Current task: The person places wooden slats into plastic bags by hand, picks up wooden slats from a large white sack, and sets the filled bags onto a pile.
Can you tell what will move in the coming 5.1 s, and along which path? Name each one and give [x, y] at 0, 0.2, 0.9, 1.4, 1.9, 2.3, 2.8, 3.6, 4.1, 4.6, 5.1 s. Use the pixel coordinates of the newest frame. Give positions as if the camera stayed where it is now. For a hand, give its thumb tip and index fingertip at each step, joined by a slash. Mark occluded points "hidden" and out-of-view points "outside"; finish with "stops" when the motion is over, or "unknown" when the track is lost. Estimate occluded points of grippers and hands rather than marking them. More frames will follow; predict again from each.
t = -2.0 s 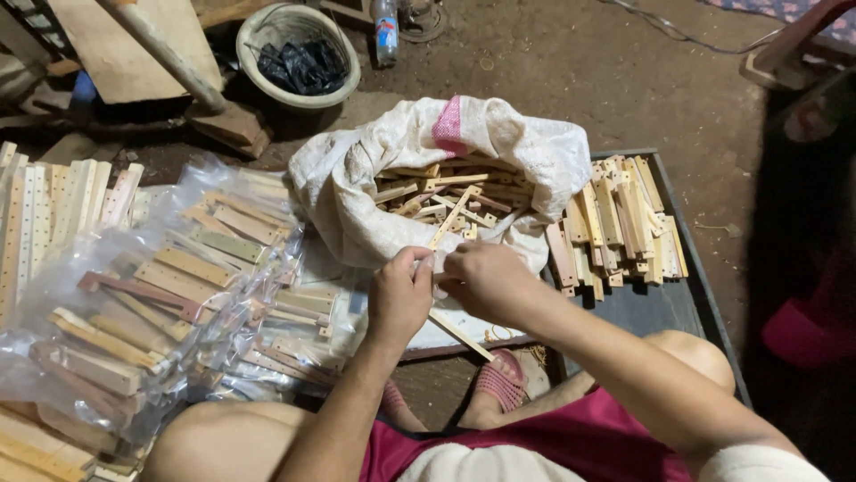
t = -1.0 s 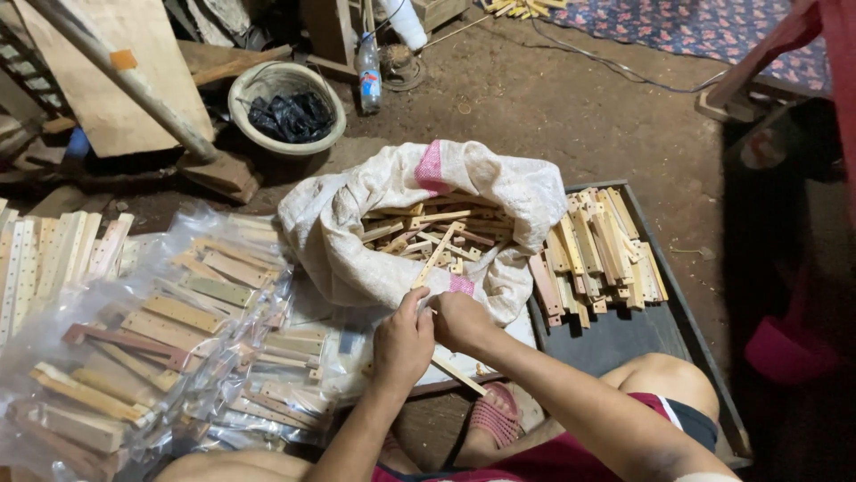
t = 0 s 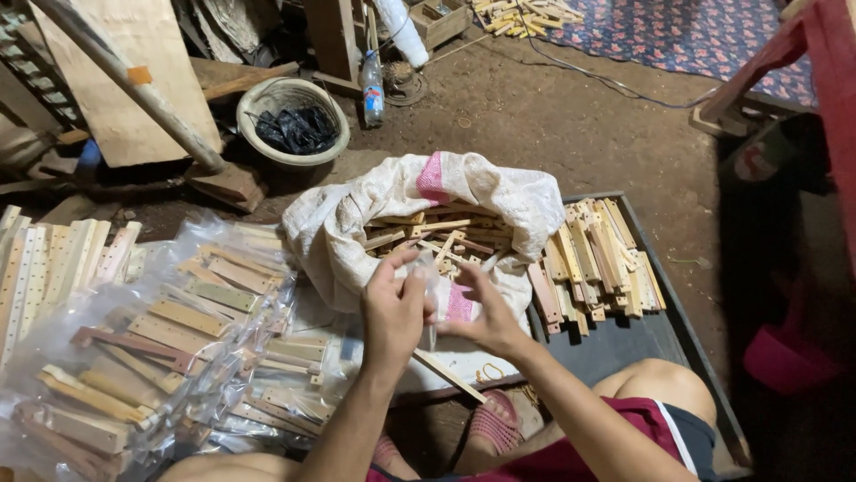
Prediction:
clear plastic bag of slats: [427, 288] [442, 264] [435, 276] [416, 266] [406, 272] [431, 269] [455, 284] [457, 282] [458, 283] [454, 281] [447, 302]
left hand: [419, 274]/[422, 257] [442, 244]/[439, 230] [436, 263]/[436, 277] [420, 247]/[417, 232] [390, 226]/[363, 195] [436, 268]/[433, 247] [455, 294]/[451, 258] [452, 297]/[453, 250] [452, 295]/[450, 249] [450, 296]/[453, 261] [455, 303]/[458, 284]
right hand: [431, 329]/[458, 260] [408, 331]/[410, 289] [445, 288]/[447, 308] [435, 306]/[429, 315] [444, 311]/[428, 311] [480, 292]/[484, 247] [467, 303]/[466, 300] [458, 315]/[473, 285] [474, 264]/[473, 258] [446, 287]/[449, 285] [489, 287]/[501, 277]

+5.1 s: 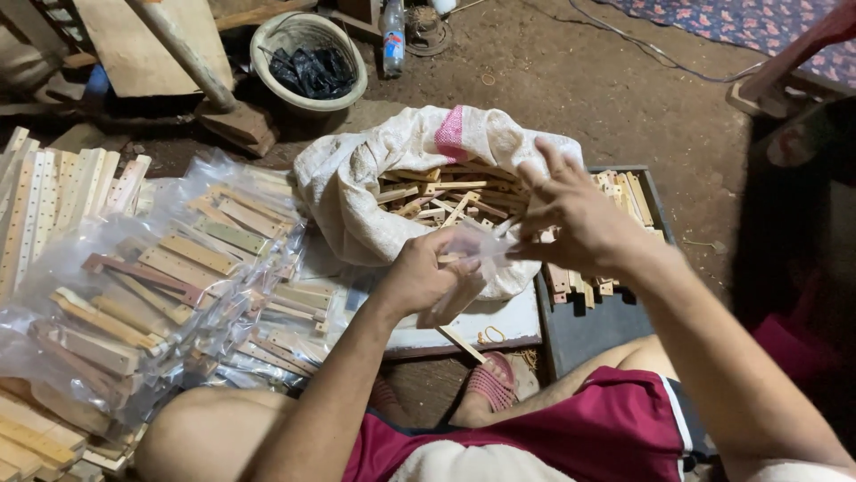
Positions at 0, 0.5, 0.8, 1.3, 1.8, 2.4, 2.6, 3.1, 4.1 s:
clear plastic bag of slats: [465, 268] [486, 257] [478, 260] [468, 251] [476, 248] [486, 217] [443, 210] [452, 214] [398, 282]
left hand: [474, 270]/[479, 251] [474, 274]/[485, 244] [465, 271]/[478, 244] [469, 231]/[475, 231] [467, 226]/[480, 228] [491, 277]/[485, 262] [427, 215]/[448, 219] [424, 214]/[432, 221] [370, 185]/[375, 178]
right hand: [512, 256]/[525, 247] [505, 255]/[484, 206] [518, 215]/[523, 218] [472, 266]/[478, 212] [504, 238]/[507, 176] [528, 147]/[510, 189] [454, 255]/[453, 215] [450, 263]/[450, 267] [428, 346]/[431, 329]

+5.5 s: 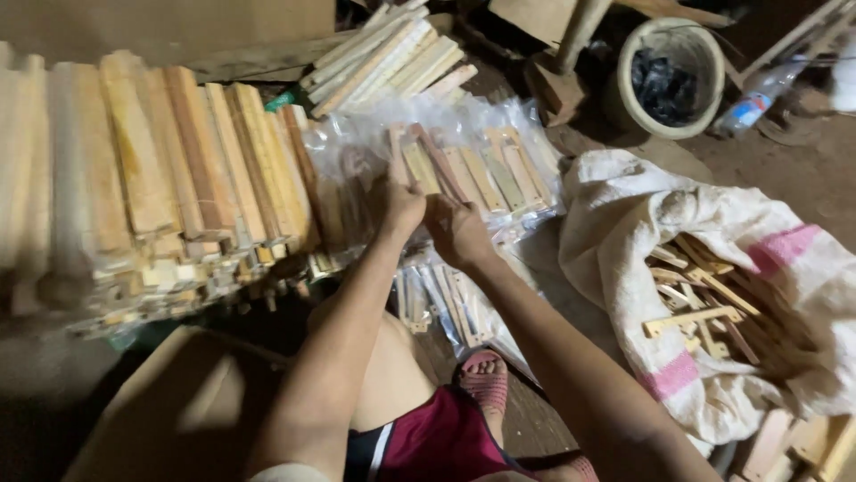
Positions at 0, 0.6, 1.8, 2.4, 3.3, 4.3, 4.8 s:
clear plastic bag of slats: [412, 163] [402, 179] stops
clear plastic bag: hidden hidden [603, 364] [688, 403] [814, 427] outside outside
short pale pink wooden slat: [768, 442] [768, 442] [768, 442] [768, 442] [768, 442] [801, 443] outside
left hand: [420, 180]/[395, 133] [608, 279]/[599, 289] [584, 346]/[574, 346] [626, 336]/[630, 394] [810, 412]/[813, 406] outside outside
right hand: [426, 221]/[429, 212] [593, 366]/[595, 356] [618, 364]/[618, 362] [722, 423]/[710, 413] [820, 430]/[823, 456] [765, 467]/[772, 475] outside

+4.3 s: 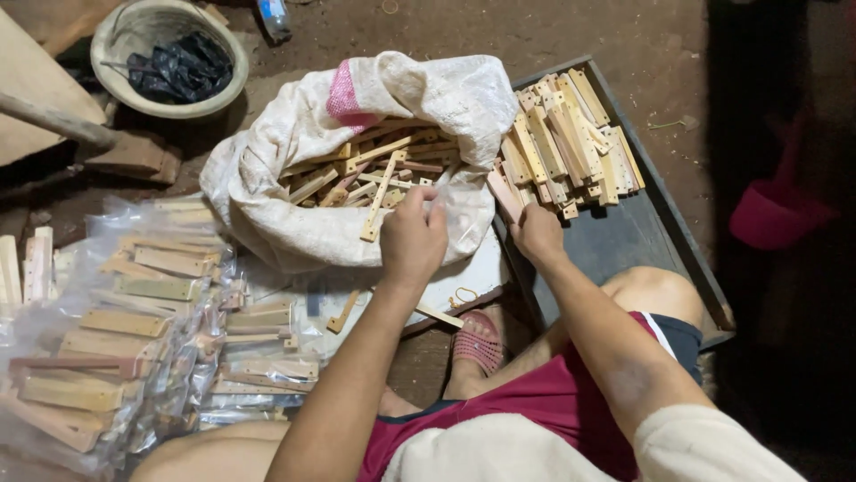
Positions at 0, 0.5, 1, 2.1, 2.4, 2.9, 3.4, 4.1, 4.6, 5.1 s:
clear plastic bag: [457, 214] [473, 208] [467, 208] [469, 214] [465, 219] [456, 221] [454, 234] [448, 237] [359, 305] [309, 324]
short pale pink wooden slat: [504, 195] [543, 212] [518, 199] hidden hidden hidden hidden hidden hidden hidden
short pinkish-brown wooden slat: hidden [523, 225] [523, 225] [523, 225] [511, 208] [540, 189] [458, 300] hidden hidden hidden
left hand: [442, 207]/[440, 198] [463, 192]/[466, 189] [454, 189]/[455, 183] [444, 189]/[447, 186] [447, 196]/[447, 193] [448, 194]/[447, 190] [441, 211]/[442, 207] [435, 224]/[437, 217] [321, 310]/[329, 300] [278, 323]/[281, 314]
right hand: [514, 228]/[524, 226] [595, 219]/[585, 227] [545, 187]/[557, 208] [550, 134]/[547, 150] [517, 230]/[538, 239] [590, 192]/[591, 195] [528, 241]/[540, 248] [446, 242]/[472, 195] [361, 259]/[369, 261] [378, 251]/[378, 248]

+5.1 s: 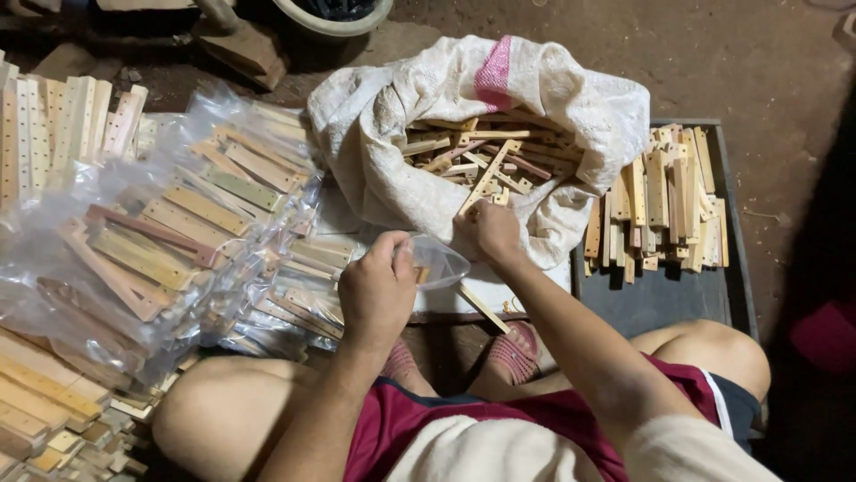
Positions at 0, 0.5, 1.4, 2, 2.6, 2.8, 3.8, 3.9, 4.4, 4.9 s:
clear plastic bag: [433, 262] [456, 259] [461, 270] [461, 255] [456, 245] [452, 242] [475, 262] [479, 253] [541, 239] [502, 194]
long yellow wooden slat: [487, 179] [609, 194] [466, 264] hidden hidden hidden hidden hidden hidden hidden
long light wooden slat: hidden [491, 150] [491, 150] [499, 123] [496, 119] [537, 173] hidden hidden hidden hidden
left hand: [407, 250]/[408, 243] [431, 242]/[434, 237] [449, 253]/[459, 250] [443, 247]/[449, 238] [439, 238]/[442, 228] [437, 239]/[437, 223] [466, 257]/[473, 225] [468, 248]/[472, 217] [539, 275]/[518, 220] [537, 196]/[530, 181]
right hand: [469, 222]/[469, 219] [724, 203]/[692, 217] [461, 270]/[467, 281] [526, 150]/[523, 137] [531, 152]/[538, 150] [607, 220]/[596, 218] [476, 269]/[488, 221] [482, 262]/[481, 239] [614, 116]/[510, 211] [498, 271]/[505, 284]

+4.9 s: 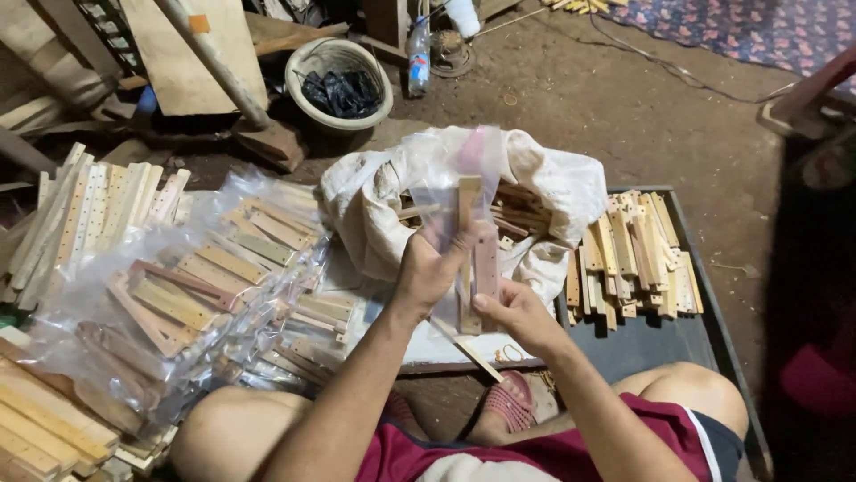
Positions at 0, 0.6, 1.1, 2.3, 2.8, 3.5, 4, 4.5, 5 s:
clear plastic bag: [464, 234] [435, 279] [425, 264] [407, 255] [293, 263] [72, 351] [101, 362] stops
left hand: [486, 230]/[483, 222] [395, 183]/[403, 197] [439, 256]/[434, 246] [382, 218]/[400, 209] [306, 286]/[304, 278] [112, 337]/[80, 350] [301, 277]/[329, 271] [373, 292]/[377, 289] [383, 304]/[387, 303]
right hand: [469, 302]/[477, 314] [460, 301]/[471, 317] [448, 331]/[442, 304] [418, 264]/[423, 179] [332, 328]/[338, 320] [161, 393]/[159, 364] [368, 318]/[362, 298] [463, 296]/[465, 293] [449, 282]/[446, 281]

